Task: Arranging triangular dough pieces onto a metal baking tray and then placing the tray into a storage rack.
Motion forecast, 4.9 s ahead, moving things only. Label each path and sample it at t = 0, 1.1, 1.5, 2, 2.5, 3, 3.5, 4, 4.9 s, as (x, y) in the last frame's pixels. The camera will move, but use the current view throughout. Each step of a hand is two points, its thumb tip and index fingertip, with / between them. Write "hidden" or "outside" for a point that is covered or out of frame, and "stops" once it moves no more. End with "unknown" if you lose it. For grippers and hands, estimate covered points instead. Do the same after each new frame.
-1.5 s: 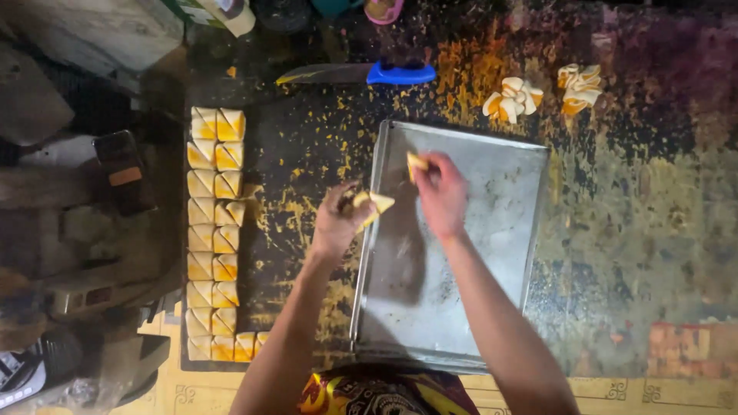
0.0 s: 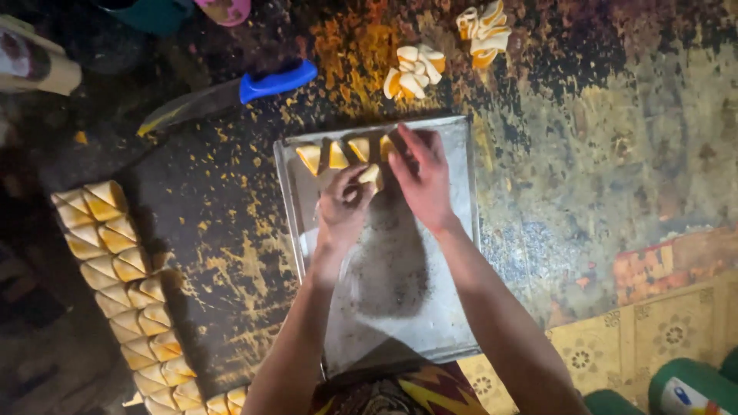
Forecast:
bunch of dough triangles: (369, 176) (355, 150) stops
bunch of dough triangles: (227, 402) (227, 402) (235, 398) (254, 398) (290, 278) (322, 228) (340, 236) (357, 221) (362, 186)
left hand: (374, 184)/(366, 164) (277, 318)/(282, 314) outside/(199, 411) outside (280, 290)/(270, 270) (321, 231)/(309, 217) (344, 235)/(330, 220) (362, 225)/(350, 210) (396, 238)/(384, 205)
right hand: (388, 158)/(392, 135) (398, 231)/(395, 229) outside/(205, 409) outside/(239, 404) (314, 246)/(314, 242) (338, 219)/(337, 210) (366, 200)/(362, 194) (394, 191)/(392, 183) (432, 195)/(440, 181)

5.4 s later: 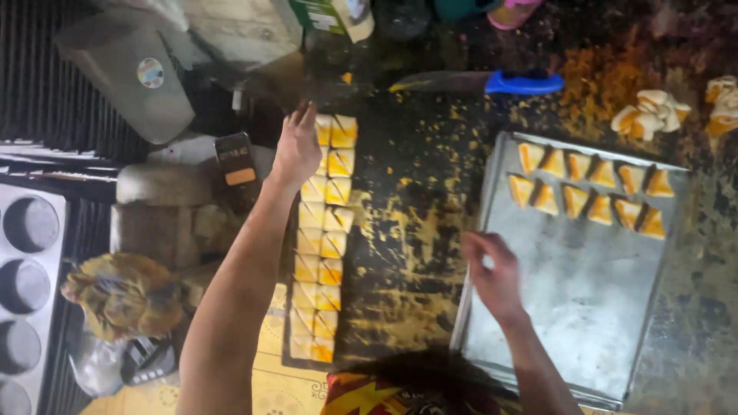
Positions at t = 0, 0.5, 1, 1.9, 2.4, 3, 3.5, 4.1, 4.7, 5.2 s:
bunch of dough triangles: (331, 130) (331, 130) (291, 134) (417, 243) (493, 263) (532, 273) (555, 275) (550, 269) (583, 272) (561, 233)
left hand: (312, 134)/(318, 108) (316, 127)/(315, 119) (290, 140)/(288, 121) (424, 259)/(413, 233) (514, 268)/(513, 249) (552, 280)/(545, 252) (569, 279)/(564, 252) (574, 276)/(575, 259) (619, 286)/(604, 257) (399, 203)/(393, 189)
right hand: (469, 246)/(468, 233) (341, 130)/(343, 116) (320, 130)/(318, 113) (425, 243)/(429, 225) (528, 256)/(535, 237) (571, 272)/(573, 262) (598, 278)/(600, 268) (615, 249)/(625, 237) (646, 272)/(657, 261) (645, 286)/(659, 276)

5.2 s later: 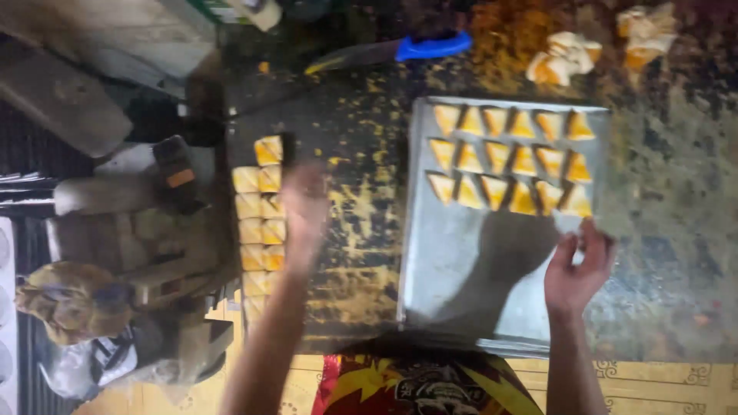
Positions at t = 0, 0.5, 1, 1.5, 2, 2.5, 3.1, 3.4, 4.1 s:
bunch of dough triangles: (269, 169) (266, 141) (245, 180) (327, 234) (412, 254) (447, 264) (479, 264) (472, 254) (518, 272)
left hand: (324, 181)/(314, 167) (272, 150)/(257, 132) (239, 186)/(234, 172) (336, 249)/(336, 220) (424, 263)/(421, 244) (460, 276)/(456, 247) (484, 273)/(482, 249) (486, 260)/(482, 242) (512, 281)/(509, 247)
right hand: (565, 231)/(577, 219) (295, 190)/(292, 179) (265, 182)/(257, 167) (336, 231)/(339, 214) (434, 254)/(439, 238) (458, 267)/(460, 252) (503, 268)/(500, 257) (510, 253)/(511, 239) (533, 278)/(536, 263)

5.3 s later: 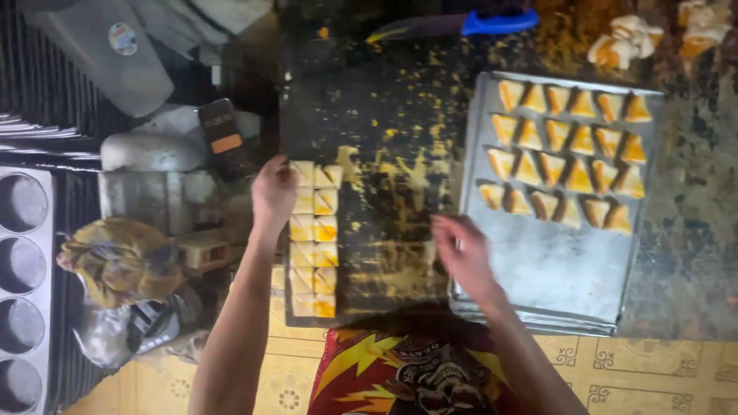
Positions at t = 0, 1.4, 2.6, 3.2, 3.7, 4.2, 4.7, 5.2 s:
bunch of dough triangles: (308, 178) (297, 206) (480, 263) (524, 272) (496, 249) (565, 283) (596, 253) (533, 235)
left hand: (293, 180)/(287, 163) (295, 221)/(290, 195) (504, 271)/(494, 250) (541, 279)/(539, 257) (521, 252)/(507, 241) (574, 293)/(571, 256) (640, 288)/(612, 248) (315, 202)/(306, 189)
right hand: (441, 235)/(437, 217) (308, 215)/(307, 194) (518, 245)/(530, 229) (552, 284)/(556, 264) (601, 261)/(603, 256) (585, 285)/(593, 274) (603, 278)/(615, 271) (564, 274)/(568, 263)

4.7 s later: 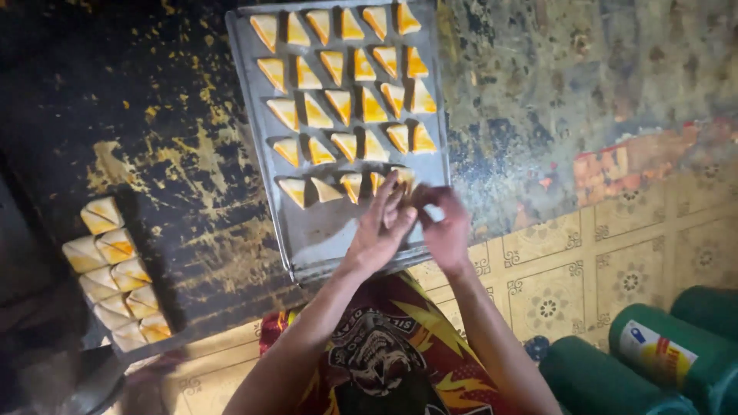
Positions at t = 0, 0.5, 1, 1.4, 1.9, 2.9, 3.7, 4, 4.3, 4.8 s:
bunch of dough triangles: (404, 182) (350, 182) stops
bunch of dough triangles: (112, 236) (112, 236) (121, 203) (99, 244) (113, 244) (305, 250) (348, 244) (362, 237) (373, 254) (366, 212)
left hand: (412, 210)/(394, 176) (81, 219)/(62, 208) (118, 214)/(99, 183) (27, 262)/(19, 237) (87, 269)/(75, 242) (300, 263)/(288, 245) (353, 261)/(347, 237) (370, 261)/(367, 232) (386, 264)/(374, 228) (393, 256)/(387, 224)
right hand: (409, 206)/(414, 196) (368, 215)/(365, 202) (88, 213)/(84, 200) (84, 246)/(70, 225) (108, 259)/(90, 238) (318, 234)/(319, 226) (368, 250)/(365, 235) (382, 243)/(383, 223) (413, 218)/(415, 207) (429, 218)/(439, 208)

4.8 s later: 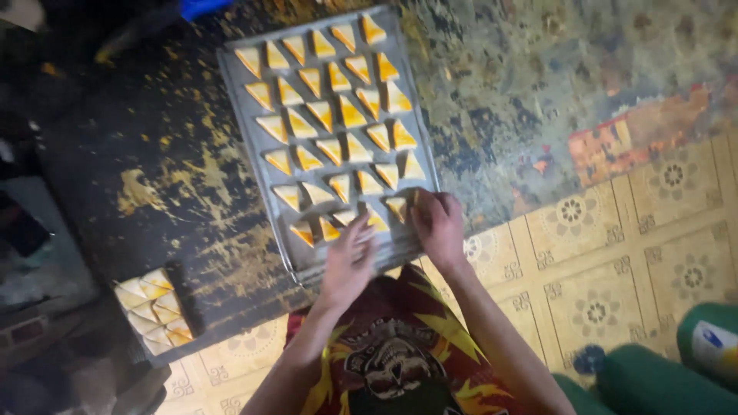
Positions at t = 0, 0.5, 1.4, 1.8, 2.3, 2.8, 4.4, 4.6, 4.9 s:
metal baking tray: (337, 138) (338, 146) (269, 210) (354, 413) outside outside hidden hidden hidden
left hand: (376, 246)/(368, 217) (280, 265)/(259, 238) (303, 400)/(313, 392) outside outside outside unknown
right hand: (416, 211)/(424, 200) (445, 213)/(450, 198) (367, 208)/(371, 206) (377, 386)/(401, 377) outside outside (348, 375)/(344, 371) (339, 371)/(334, 365) (304, 367)/(299, 349)

